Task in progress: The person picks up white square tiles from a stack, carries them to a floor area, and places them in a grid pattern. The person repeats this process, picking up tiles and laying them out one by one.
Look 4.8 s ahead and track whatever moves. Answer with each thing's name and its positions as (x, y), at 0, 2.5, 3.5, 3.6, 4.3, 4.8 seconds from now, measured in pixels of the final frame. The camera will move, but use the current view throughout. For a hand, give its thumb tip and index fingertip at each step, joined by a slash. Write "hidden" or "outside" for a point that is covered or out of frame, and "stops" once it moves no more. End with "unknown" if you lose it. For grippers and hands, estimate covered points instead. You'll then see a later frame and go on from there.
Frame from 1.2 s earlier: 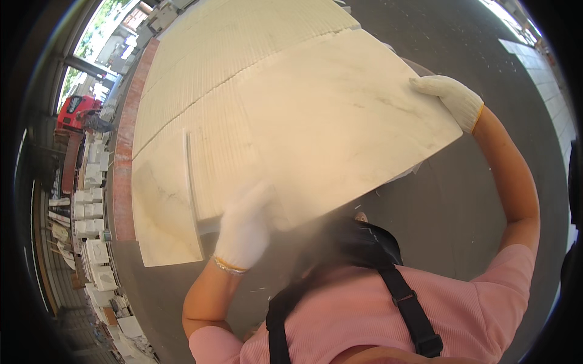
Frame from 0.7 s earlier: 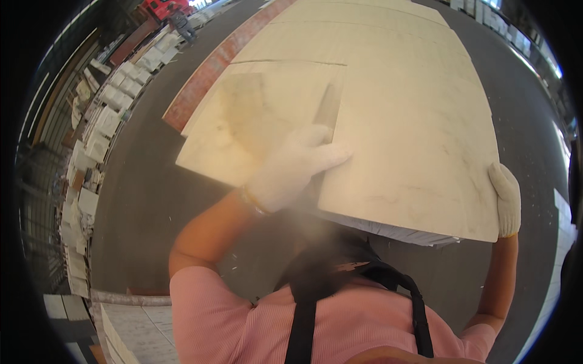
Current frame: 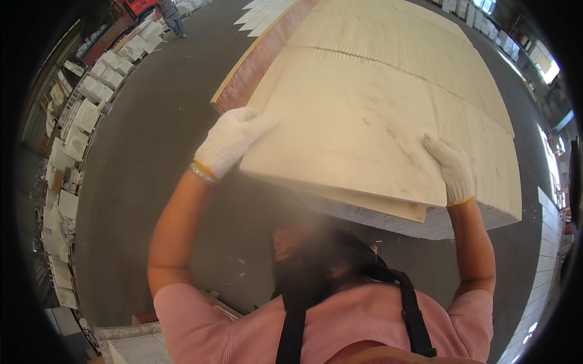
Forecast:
white square marble tile with grey veins: (348, 123) (340, 127) (234, 198) (223, 208) (170, 224) (146, 166)
left hand: (275, 125)/(268, 133) (326, 178)/(325, 165) (213, 236)/(220, 223) (202, 245)/(208, 232) (142, 246)/(149, 243) (126, 185)/(130, 187)
right hand: (434, 140)/(421, 145) (377, 69)/(389, 71) (264, 159)/(270, 131) (256, 173)/(261, 151) (182, 202)/(196, 199) (155, 141)/(168, 144)

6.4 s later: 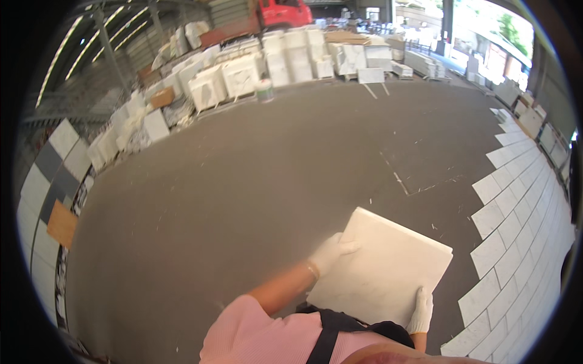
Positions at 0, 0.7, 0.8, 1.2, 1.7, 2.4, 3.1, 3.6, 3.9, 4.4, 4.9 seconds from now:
white square marble tile with grey veins: (381, 270) (423, 154) (428, 145) (433, 120) (433, 97) (431, 76) (430, 67) (423, 59) (423, 57) (420, 54) (417, 51)
left hand: (360, 244)/(359, 239) (405, 131)/(402, 135) (414, 123)/(411, 127) (419, 104)/(415, 107) (420, 85)/(417, 87) (422, 69)/(419, 71) (422, 61)/(419, 62) (417, 54)/(414, 56) (416, 51)/(414, 53) (414, 49)/(412, 51) (412, 45)/(410, 47)
right hand: (424, 290)/(420, 286) (450, 161)/(447, 168) (455, 154)/(451, 159) (454, 122)/(452, 129) (449, 98)/(449, 105) (443, 77)/(443, 82) (440, 67)/(440, 71) (432, 59)/(432, 63) (431, 57)/(432, 60) (427, 54)/(427, 57) (424, 49)/(424, 52)

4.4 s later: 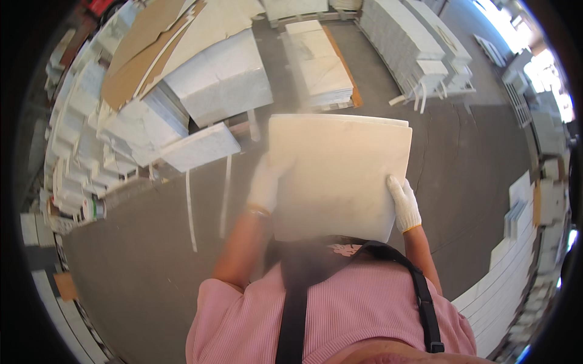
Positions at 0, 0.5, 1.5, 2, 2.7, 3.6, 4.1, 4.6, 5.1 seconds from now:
white square marble tile with grey veins: (335, 177) (359, 88) (330, 45) (309, 49) (313, 51) (314, 59) stops
left hand: (291, 160)/(285, 151) (333, 55)/(327, 60) (297, 26)/(298, 35) (280, 35)/(282, 45) (288, 41)/(287, 46) (296, 50)/(290, 59) (298, 57)/(289, 59) (299, 43)/(295, 44) (298, 41)/(294, 41)
right hand: (390, 182)/(389, 179) (409, 93)/(402, 101) (362, 36)/(362, 48) (332, 39)/(334, 48) (326, 36)/(328, 41) (329, 48)/(334, 56) (333, 45)/(340, 47) (318, 39)/(321, 40) (318, 37)/(322, 39)

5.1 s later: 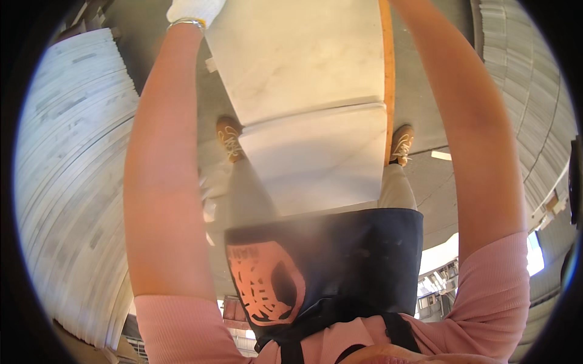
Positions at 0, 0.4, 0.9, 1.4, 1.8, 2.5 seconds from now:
left hand: outside outside outside (230, 169)/(228, 159) (222, 233)/(222, 224) (242, 274)/(244, 272)
right hand: outside outside outside (375, 71)/(386, 48) (423, 198)/(427, 184) (409, 266)/(409, 248)

